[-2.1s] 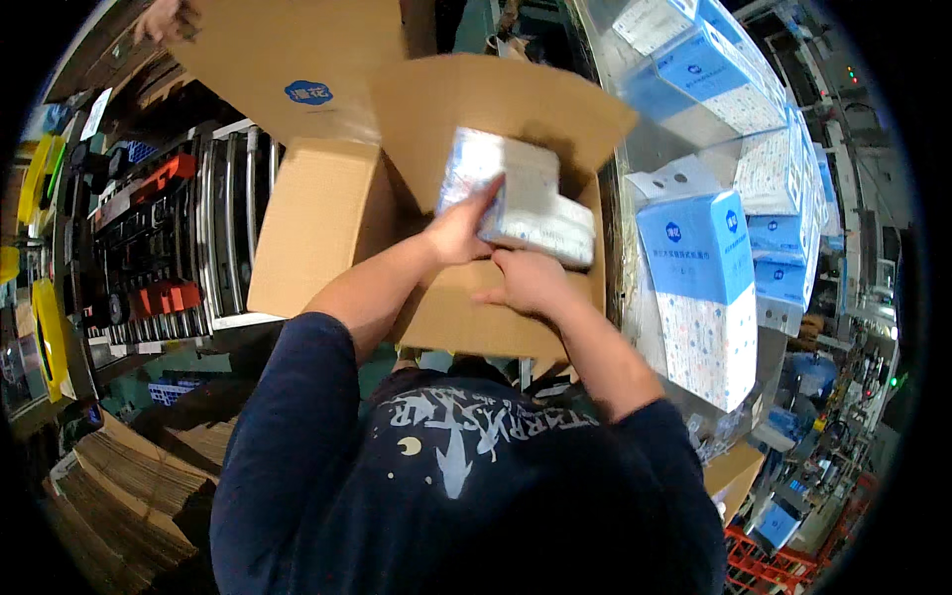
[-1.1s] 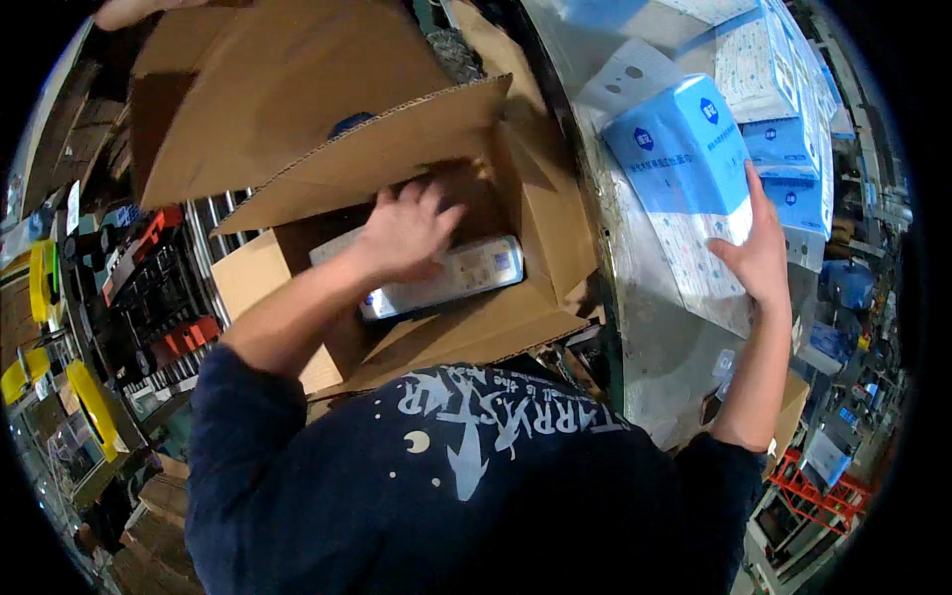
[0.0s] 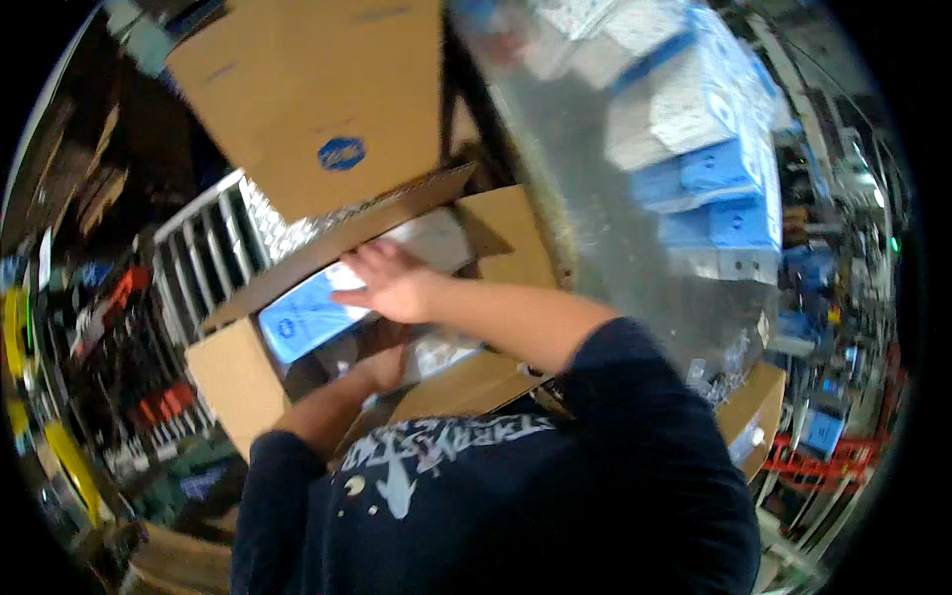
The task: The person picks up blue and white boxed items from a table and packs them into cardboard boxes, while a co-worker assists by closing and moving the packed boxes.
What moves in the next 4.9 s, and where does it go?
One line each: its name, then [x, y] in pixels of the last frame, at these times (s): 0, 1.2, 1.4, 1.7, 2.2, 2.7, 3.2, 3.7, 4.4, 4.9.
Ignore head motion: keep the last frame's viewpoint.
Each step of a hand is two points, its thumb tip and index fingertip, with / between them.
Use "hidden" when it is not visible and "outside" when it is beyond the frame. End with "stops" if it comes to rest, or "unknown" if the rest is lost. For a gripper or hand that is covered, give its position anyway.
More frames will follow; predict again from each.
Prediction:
brown cardboard box: [387, 327] [387, 327] [387, 327] [387, 327] [387, 327] [387, 327] [387, 327] [387, 327] [387, 327] [247, 344]
pair of blue and white tissue packs: [416, 354] [432, 308] [432, 308] [432, 308] [432, 308] hidden hidden hidden hidden hidden
blue and white tissue pack: [364, 283] [378, 262] hidden hidden hidden hidden hidden hidden hidden hidden
bunch of three blue and white tissue packs: [721, 134] [705, 145] [719, 147] [709, 202] [688, 203] [375, 299] [419, 317] [419, 271] [245, 372] [245, 372]
small clear plastic hook: hidden hidden hidden hidden hidden hidden [695, 357] [692, 355] [437, 222] hidden
left hand: [404, 351]/[405, 330] [452, 238]/[444, 215] [645, 127]/[613, 88] [633, 189]/[602, 103] [592, 154]/[571, 129] [305, 240]/[324, 193] [455, 308]/[478, 250] [459, 367]/[493, 339] [431, 285]/[439, 250] [189, 402]/[168, 378]
right hand: [365, 294]/[333, 280] [740, 177]/[758, 157] [716, 138]/[736, 120] [704, 252]/[718, 196] [722, 210]/[714, 181] [576, 423]/[555, 381] [681, 363]/[705, 359] [691, 349]/[691, 349] [451, 240]/[445, 209] [375, 321]/[402, 250]

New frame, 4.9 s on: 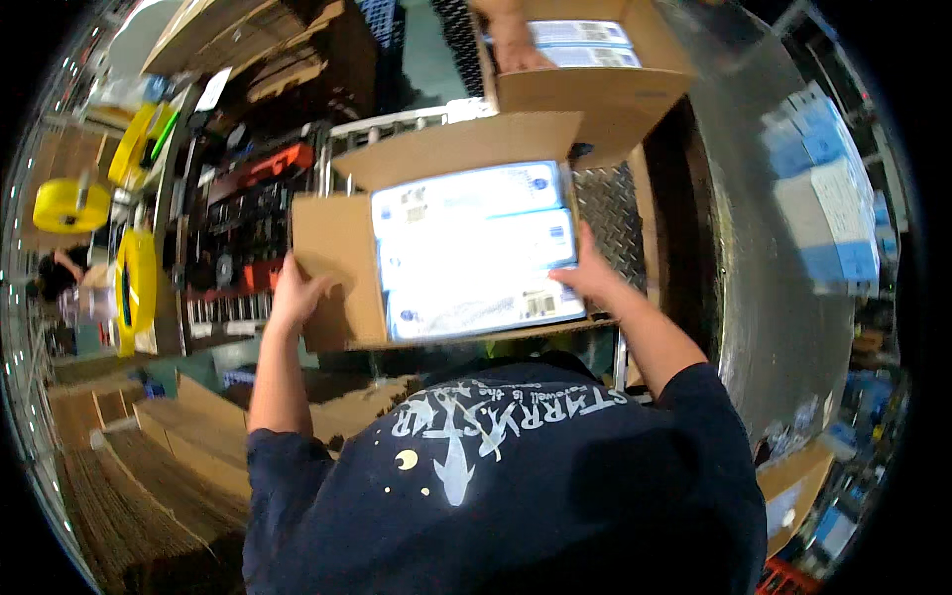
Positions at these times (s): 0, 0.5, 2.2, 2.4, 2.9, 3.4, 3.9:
brown cardboard box: [454, 238] [469, 226] [311, 193] [293, 190] [218, 237] [207, 343] hidden
left hand: [343, 276]/[325, 249] [370, 235]/[364, 213] [309, 182]/[287, 163] [282, 183]/[257, 170] [233, 259]/[194, 251] [108, 558]/[92, 543] unknown
right hand: [550, 272]/[582, 227] [585, 226]/[586, 184] [370, 165]/[378, 135] [331, 160]/[333, 135] [471, 304]/[467, 297] [569, 268]/[565, 259] [608, 288]/[604, 279]

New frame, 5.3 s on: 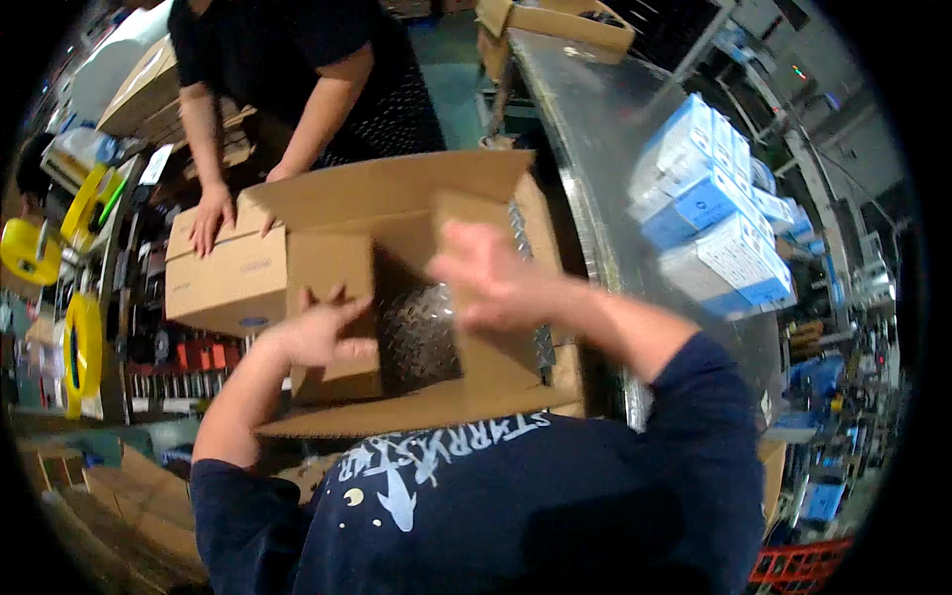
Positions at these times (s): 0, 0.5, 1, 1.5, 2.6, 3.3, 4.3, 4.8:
brown cardboard box: [409, 297] [424, 297] [480, 270] [474, 283] [481, 278] stops
bunch of three blue and white tissue packs: [729, 238] [729, 238] [729, 238] [729, 238] [762, 242] [746, 265] [534, 267] [487, 318]
left hand: [361, 363]/[360, 297] [338, 316]/[318, 254] [312, 341]/[318, 340] [379, 313]/[382, 283] [707, 267]/[683, 223] [691, 239]/[669, 245] [486, 268]/[493, 228] [477, 313]/[477, 294]
right hand: [478, 299]/[470, 261] [434, 219]/[436, 191] [591, 259]/[586, 251] [587, 280]/[596, 243] [732, 240]/[749, 218] [737, 293]/[727, 286] [638, 395]/[622, 350] [732, 256]/[742, 244]

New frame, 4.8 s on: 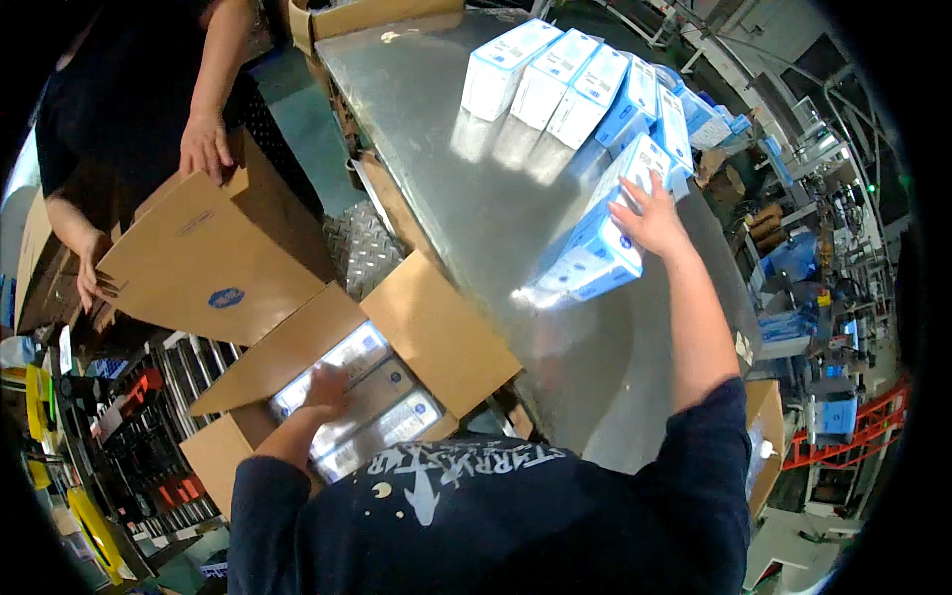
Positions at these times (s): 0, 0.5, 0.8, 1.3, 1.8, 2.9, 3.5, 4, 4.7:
bunch of three blue and white tissue packs: [357, 405] [418, 383] [418, 383] [418, 383] [418, 383] hidden hidden hidden hidden
bunch of three blue and white tissue packs: [632, 186] [594, 186] [595, 175] [614, 171] [593, 300] [350, 411] [335, 409] stops
small clear plastic hook: hidden hidden hidden hidden hidden [721, 382] [708, 355] [681, 318] [331, 495]
left hand: [353, 395]/[347, 374] [588, 251]/[588, 225] [586, 220]/[584, 202] [583, 210]/[574, 193] [553, 296]/[530, 249] [311, 458]/[297, 415] outside unknown
right hand: [609, 218]/[621, 193] [621, 139]/[631, 118] [609, 132]/[620, 111] [624, 187]/[631, 188] [653, 299]/[635, 293] [626, 373]/[632, 351] [706, 355]/[710, 351] [676, 308]/[677, 308] [359, 409]/[365, 405]

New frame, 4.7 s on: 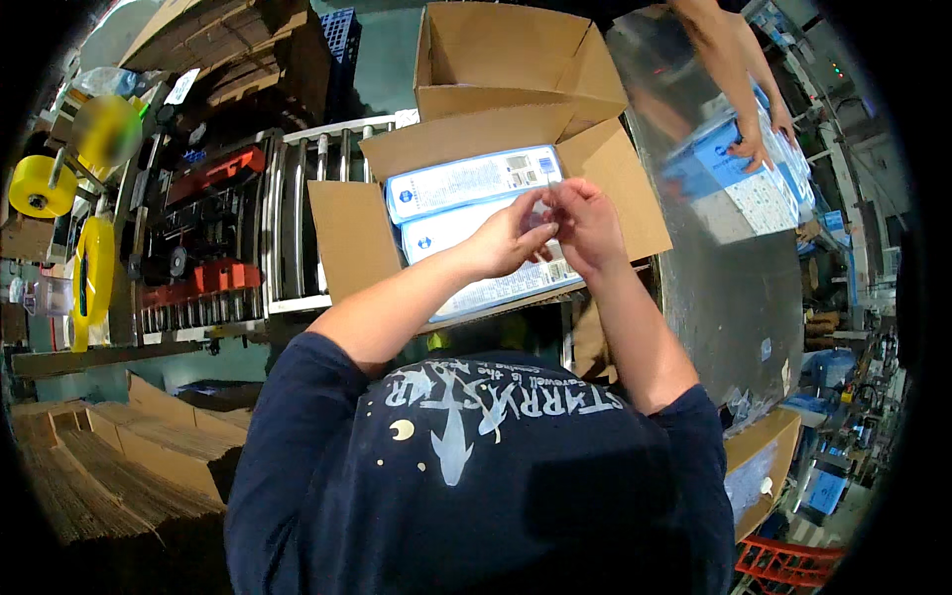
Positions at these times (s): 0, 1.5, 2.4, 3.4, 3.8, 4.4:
brown cardboard box: [483, 223] [463, 239] [503, 194] [173, 184] [133, 196] [141, 238]
left hand: [558, 234]/[553, 201] [396, 273]/[392, 267] [451, 267]/[429, 231] [243, 181]/[222, 167] [246, 213]/[224, 194] [222, 316]/[200, 283]
right hand: [561, 184]/[561, 188] [525, 222]/[518, 192] [526, 142]/[518, 121] [312, 150]/[318, 132] [267, 181]/[273, 169] [487, 271]/[484, 266]

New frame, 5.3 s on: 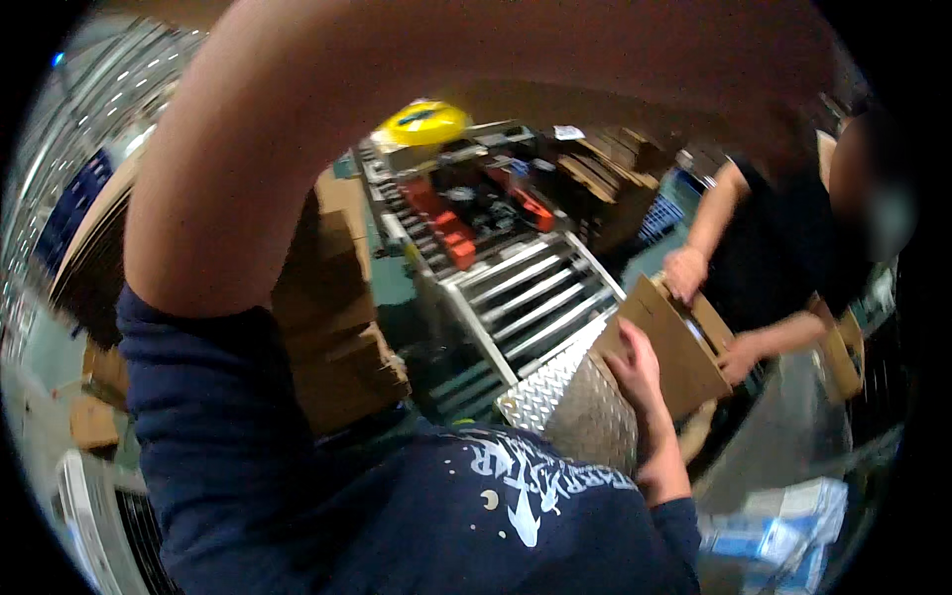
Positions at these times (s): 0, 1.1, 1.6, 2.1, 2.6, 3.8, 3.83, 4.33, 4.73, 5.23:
brown cardboard box: hidden [636, 361] [609, 360] [640, 437] [634, 398] [637, 427] stops
bunch of three blue and white tissue packs: hidden [789, 511] [789, 511] [789, 511] [789, 511] [786, 543] [787, 542] [776, 549] [803, 508] [717, 386]
left hand: [607, 24]/outside [592, 284]/[628, 260] [565, 338]/[594, 295] [547, 363]/[533, 368] [591, 391]/[605, 404] [780, 482]/[806, 471] [776, 482]/[802, 473] [764, 513]/[761, 505] [726, 489]/[752, 484] [680, 364]/[696, 363]
right hand: [608, 365]/[625, 335] [750, 374]/[750, 372] [688, 328]/[694, 322] [733, 476]/[735, 473] [700, 436]/[734, 410] [795, 568]/[789, 582] [791, 576]/[784, 589] outside [702, 594]/[722, 594] [661, 535]/[677, 503]

